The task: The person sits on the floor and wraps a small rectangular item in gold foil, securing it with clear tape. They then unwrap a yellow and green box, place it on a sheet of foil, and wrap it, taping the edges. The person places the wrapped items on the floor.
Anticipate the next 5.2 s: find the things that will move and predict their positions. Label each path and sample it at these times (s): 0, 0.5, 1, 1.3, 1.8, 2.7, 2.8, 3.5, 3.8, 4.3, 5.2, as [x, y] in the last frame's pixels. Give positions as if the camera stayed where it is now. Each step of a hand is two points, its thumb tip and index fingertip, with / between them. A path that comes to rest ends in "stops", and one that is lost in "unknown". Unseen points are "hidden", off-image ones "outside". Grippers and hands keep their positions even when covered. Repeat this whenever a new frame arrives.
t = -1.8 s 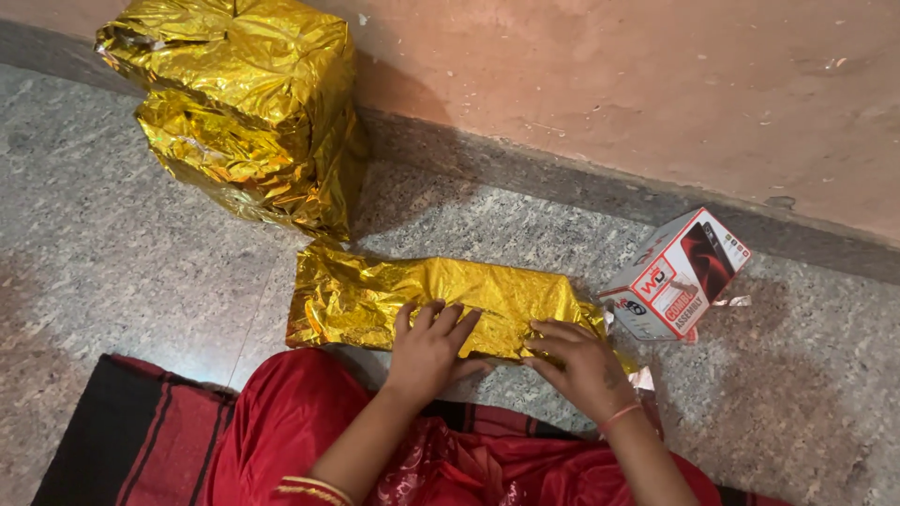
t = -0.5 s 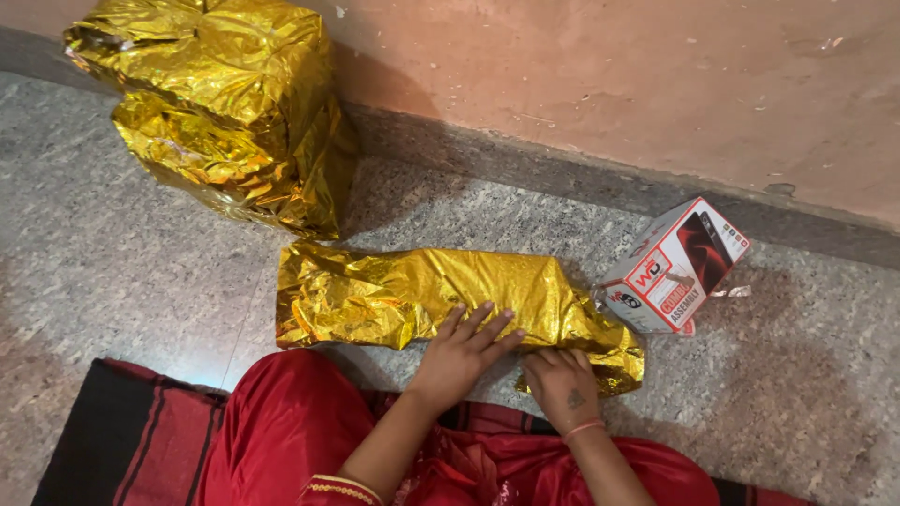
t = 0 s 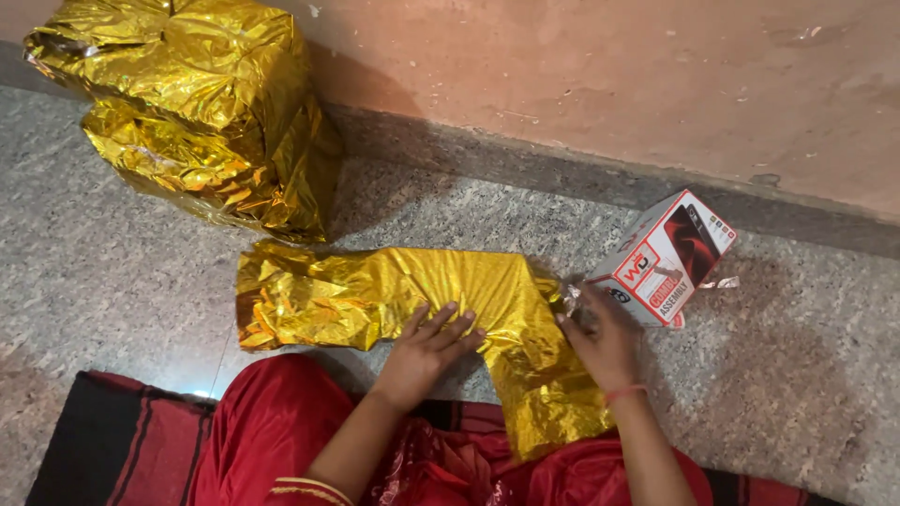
long gold foil-wrapped parcel: [450, 298] [442, 294] [437, 287] [441, 276] [442, 273] [441, 274] [443, 272] [444, 272] [444, 273] [445, 270] [442, 266]
small roll of clear tape: hidden hidden hidden hidden hidden [523, 363] [489, 368] [491, 345] [489, 345] [487, 339] [490, 317]
white and red phone-parts box: [671, 260] [671, 260] [671, 260] [671, 261] [638, 233] [615, 238] stops
left hand: [453, 352]/[481, 331] [442, 351]/[471, 332] [445, 336]/[468, 316] [455, 323]/[476, 305] [449, 329]/[476, 307] [453, 324]/[471, 305] [457, 324]/[473, 301] [453, 323]/[478, 286] [459, 325]/[487, 296] [470, 316]/[483, 292] [457, 321]/[476, 292]
right hand: [563, 317]/[582, 285] [603, 258]/[604, 256] [707, 318]/[713, 313] [668, 328]/[676, 307] [610, 293]/[616, 279] [533, 331]/[530, 314] [488, 332]/[486, 333] [495, 315]/[489, 324] [495, 314]/[489, 324] [496, 315]/[492, 318] [492, 309]/[495, 309]

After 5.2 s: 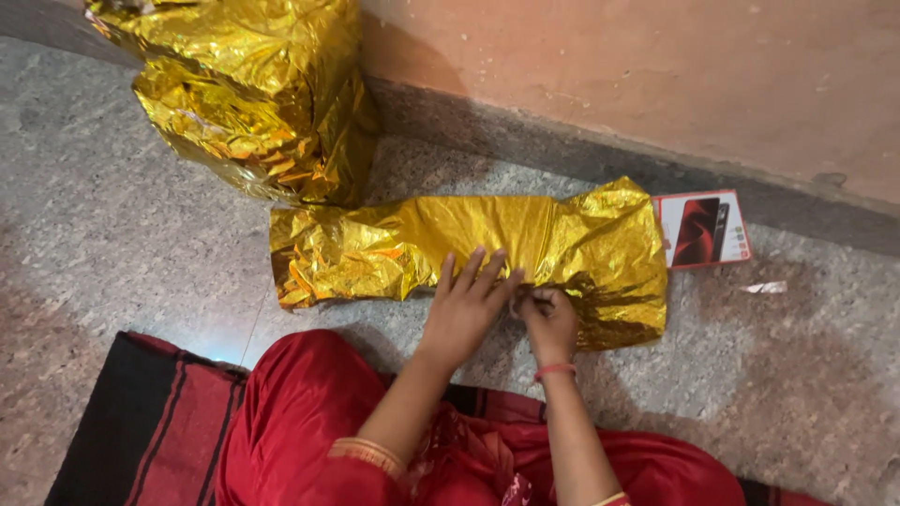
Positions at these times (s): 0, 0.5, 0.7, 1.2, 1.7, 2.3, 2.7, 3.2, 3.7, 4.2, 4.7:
long gold foil-wrapped parcel: [478, 246] [472, 241] [472, 241] [464, 243] [456, 279] [448, 315] [462, 321] [457, 318] [453, 309] [451, 308] [457, 301]
small roll of clear tape: [522, 302] [519, 303] [516, 302] [509, 306] [493, 369] [500, 398] [497, 399] [493, 399] [491, 390] [492, 395] [502, 381]
small metal razor blade: hidden hidden hidden hidden [658, 242] [658, 242] [658, 242] [658, 242] [636, 247] [628, 267] [624, 266]
left hand: [492, 303]/[515, 274] [532, 315]/[504, 291] [533, 306]/[508, 297] [520, 309]/[503, 303] [507, 350]/[500, 356] [519, 366]/[491, 386] [521, 370]/[493, 384] [517, 371]/[486, 386] [514, 359]/[489, 377] [510, 363]/[487, 371] [518, 352]/[494, 362]
right hand: [525, 295]/[528, 295] [542, 304]/[540, 295] [580, 280]/[588, 253] [548, 298]/[506, 205] [524, 339]/[504, 249] [531, 359]/[531, 304] [670, 306]/[668, 297] [655, 267]/[678, 244] [612, 280]/[643, 249] [618, 276]/[635, 262] [622, 274]/[631, 266]

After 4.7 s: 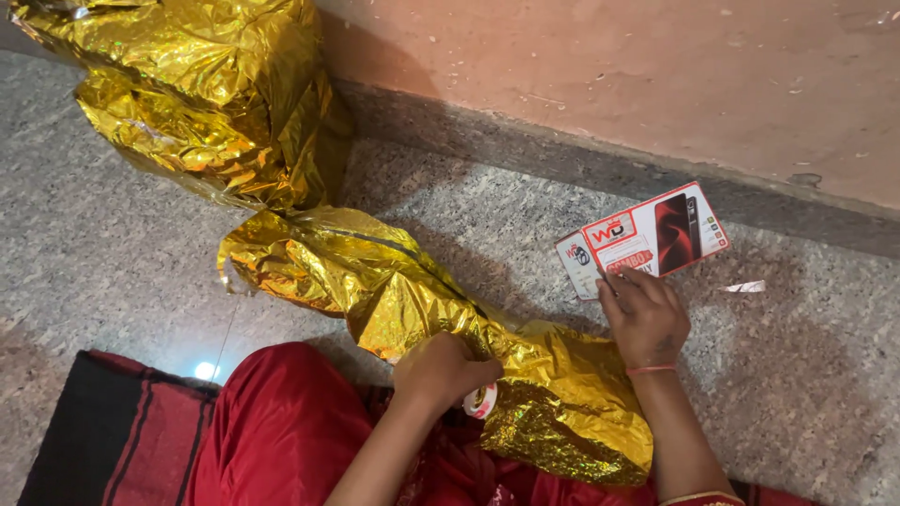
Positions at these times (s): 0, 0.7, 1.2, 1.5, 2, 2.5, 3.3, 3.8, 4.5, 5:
small roll of clear tape: [481, 399] [484, 365] [473, 360] [486, 371] [474, 366] [468, 393] [461, 401] stops
small metal razor blade: [603, 275] [497, 304] [491, 313] [492, 313] [491, 308] [491, 308] [495, 337] [506, 362] hidden hidden
left hand: [496, 369]/[473, 378] [498, 386]/[469, 382] [482, 367]/[473, 354] [495, 390]/[485, 344] [486, 382]/[471, 333] [481, 365]/[469, 393] [476, 378]/[476, 388] stops
right hand: [602, 284]/[611, 276] [512, 313]/[500, 312] [505, 315]/[493, 315] [507, 315]/[495, 315] [505, 311]/[493, 312] [497, 319]/[488, 316] [505, 357]/[496, 345] [504, 368]/[494, 342] [511, 355]/[503, 340] [503, 376]/[520, 304]

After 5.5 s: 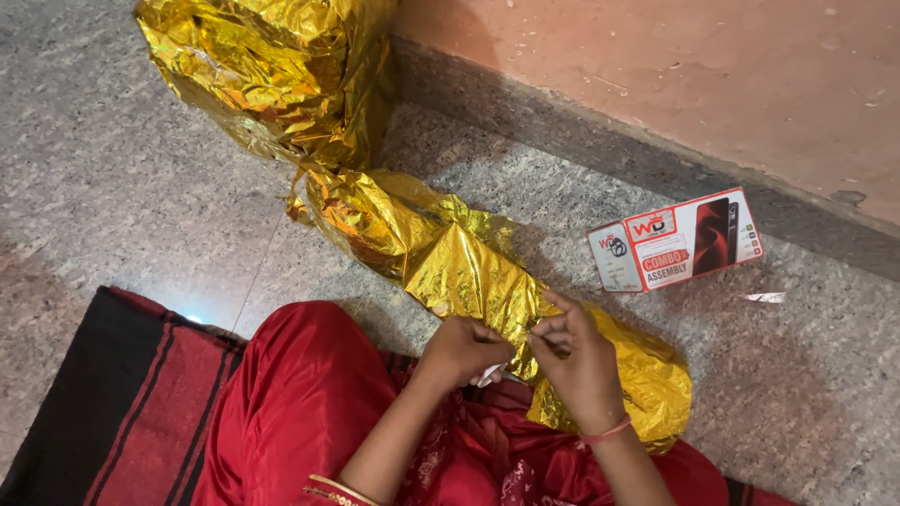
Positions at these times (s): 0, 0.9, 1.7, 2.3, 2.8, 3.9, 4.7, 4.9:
long gold foil-wrapped parcel: [478, 281] [478, 281] [478, 281] [478, 281] [484, 280] [465, 352] [466, 336] [466, 336]
small roll of clear tape: [489, 374] [490, 373] [494, 374] [490, 374] [446, 307] [465, 416] [474, 406] [475, 399]
small metal razor blade: hidden [515, 336] [534, 334] [524, 288] [516, 253] hidden [490, 346] [506, 332]
left hand: [510, 353]/[506, 363] [511, 351]/[508, 359] [510, 348]/[509, 356] [505, 351]/[509, 352] [443, 281]/[449, 285] [448, 387]/[460, 391] [481, 378]/[488, 382] [483, 374]/[490, 374]
right hand: [530, 337]/[546, 295] [530, 347]/[529, 326] [540, 353]/[541, 334] [571, 355]/[551, 342] [517, 259]/[528, 247] [456, 399]/[463, 365] [499, 367]/[482, 359] [497, 363]/[491, 345]

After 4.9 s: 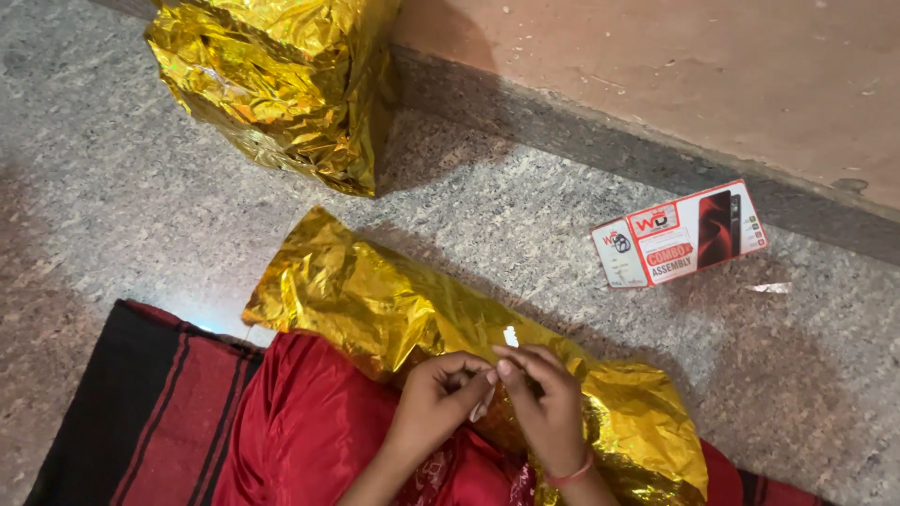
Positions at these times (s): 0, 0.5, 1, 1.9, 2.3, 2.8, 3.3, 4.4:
long gold foil-wrapped parcel: [471, 337] [478, 311] [493, 283] [548, 214] stops
small roll of clear tape: [482, 403] [451, 352] [482, 324] [491, 322] [499, 320] [511, 320] hidden hidden
small metal razor blade: [510, 336] hidden hidden [608, 269] [557, 285] [562, 278] [562, 237] hidden
left hand: [488, 378]/[496, 378] [445, 324]/[453, 322] [469, 294]/[475, 293] [513, 321]/[514, 316] [527, 315]/[531, 302] [541, 308]/[539, 297] [541, 259]/[500, 226] [511, 264]/[484, 262]
right hand: [502, 367]/[496, 349] [515, 368]/[525, 321] [489, 373]/[546, 260] [566, 297]/[583, 260] [538, 318]/[537, 294] [551, 305]/[550, 295] [552, 255]/[550, 249] [532, 240]/[549, 229]

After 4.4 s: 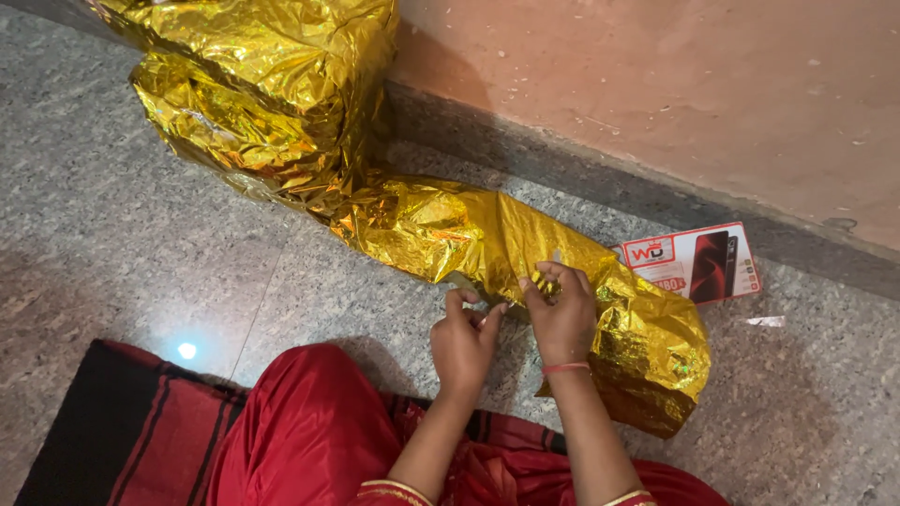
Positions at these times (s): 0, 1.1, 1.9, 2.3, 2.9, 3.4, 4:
long gold foil-wrapped parcel: [534, 253] [534, 253] [534, 253] [534, 253] [534, 253] [532, 240] [560, 312]
small roll of clear tape: hidden hidden hidden [453, 346] [411, 349] [405, 345] [458, 392]
left hand: [502, 304]/[475, 301] [490, 316]/[494, 309] [483, 312]/[487, 312] [464, 330]/[458, 343] [418, 328]/[419, 343] [411, 321]/[414, 339] [466, 371]/[473, 373]
right hand: [523, 279]/[540, 267] [501, 314]/[510, 303] [506, 312]/[509, 307] [519, 358]/[514, 334] [522, 340]/[513, 297] [492, 231]/[510, 189] [493, 334]/[518, 273]

